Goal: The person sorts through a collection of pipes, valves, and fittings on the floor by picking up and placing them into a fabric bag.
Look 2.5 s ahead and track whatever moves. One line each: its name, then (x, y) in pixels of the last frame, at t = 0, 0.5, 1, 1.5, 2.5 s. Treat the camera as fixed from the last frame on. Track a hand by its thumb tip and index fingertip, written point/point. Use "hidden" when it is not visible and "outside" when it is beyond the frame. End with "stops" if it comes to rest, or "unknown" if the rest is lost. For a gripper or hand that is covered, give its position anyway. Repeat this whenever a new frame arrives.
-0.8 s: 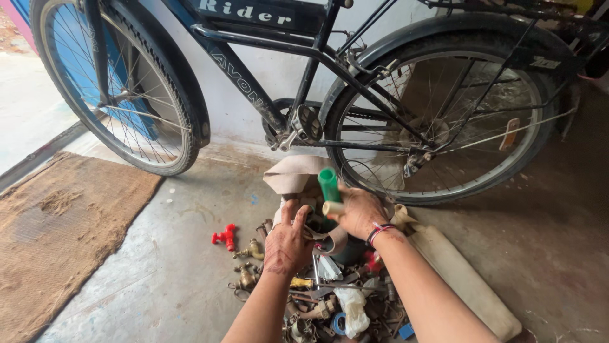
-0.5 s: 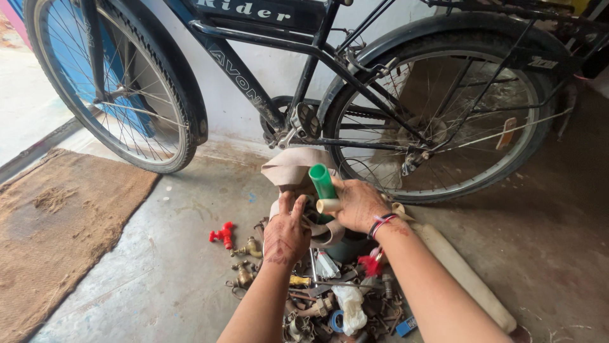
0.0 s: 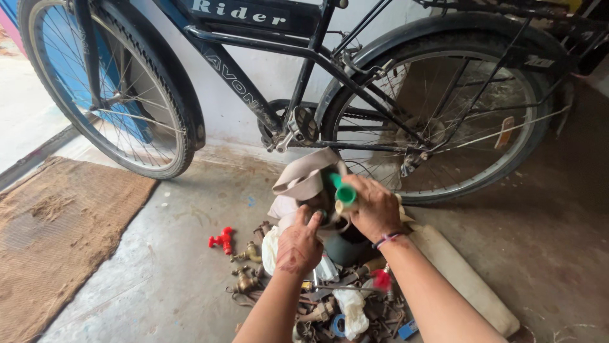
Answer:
beige fabric bag: (309, 192) (306, 199) (306, 193) (306, 218) (290, 225)
green corrugated hose: (341, 190) (342, 185) (359, 165) (343, 183) (314, 195)
short cream plastic pipe: (344, 207) (344, 203) (359, 177) (349, 192) (320, 206)
left hand: (314, 244)/(319, 212) (292, 229)/(299, 203) (293, 221)/(292, 193) (301, 256)/(309, 240) (274, 257)/(274, 239)
right hand: (341, 200)/(346, 185) (337, 205)/(341, 179) (341, 179)/(355, 171) (327, 190)/(336, 191) (300, 212)/(307, 205)

